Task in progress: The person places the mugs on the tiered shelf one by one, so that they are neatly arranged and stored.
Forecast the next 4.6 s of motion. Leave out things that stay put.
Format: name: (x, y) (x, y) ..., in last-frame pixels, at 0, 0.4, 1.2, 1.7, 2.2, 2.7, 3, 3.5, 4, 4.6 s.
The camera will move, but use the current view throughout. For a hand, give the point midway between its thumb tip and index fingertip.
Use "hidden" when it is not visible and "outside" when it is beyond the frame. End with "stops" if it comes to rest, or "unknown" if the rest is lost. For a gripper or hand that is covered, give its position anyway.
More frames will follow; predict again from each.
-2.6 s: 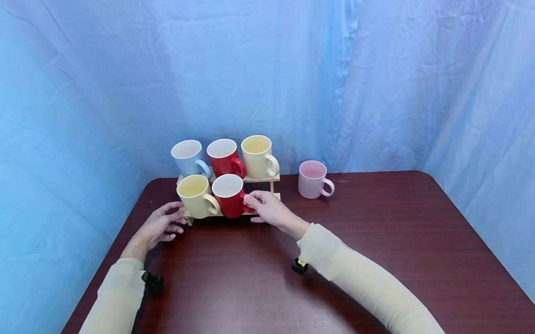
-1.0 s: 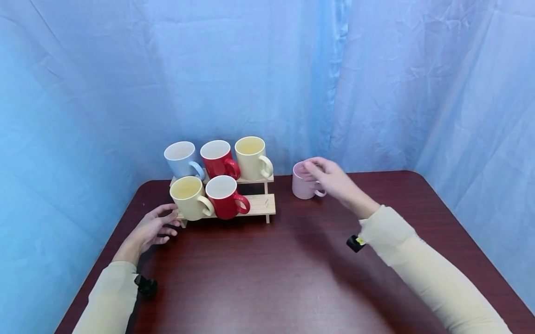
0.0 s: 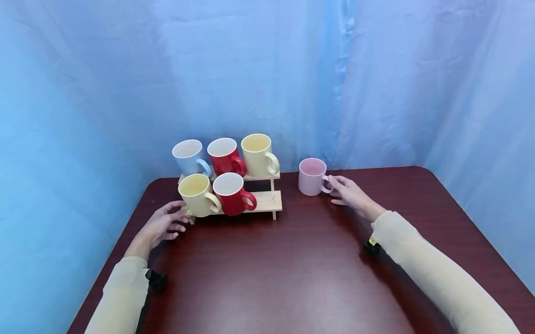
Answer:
pink mug: (312, 176) (312, 176) (310, 175) (311, 177) (299, 188) (277, 194) (267, 192) (261, 191) stops
right hand: (331, 178) (327, 180) (328, 183) (326, 185) (323, 192) (301, 198) (290, 195) (283, 194) stops

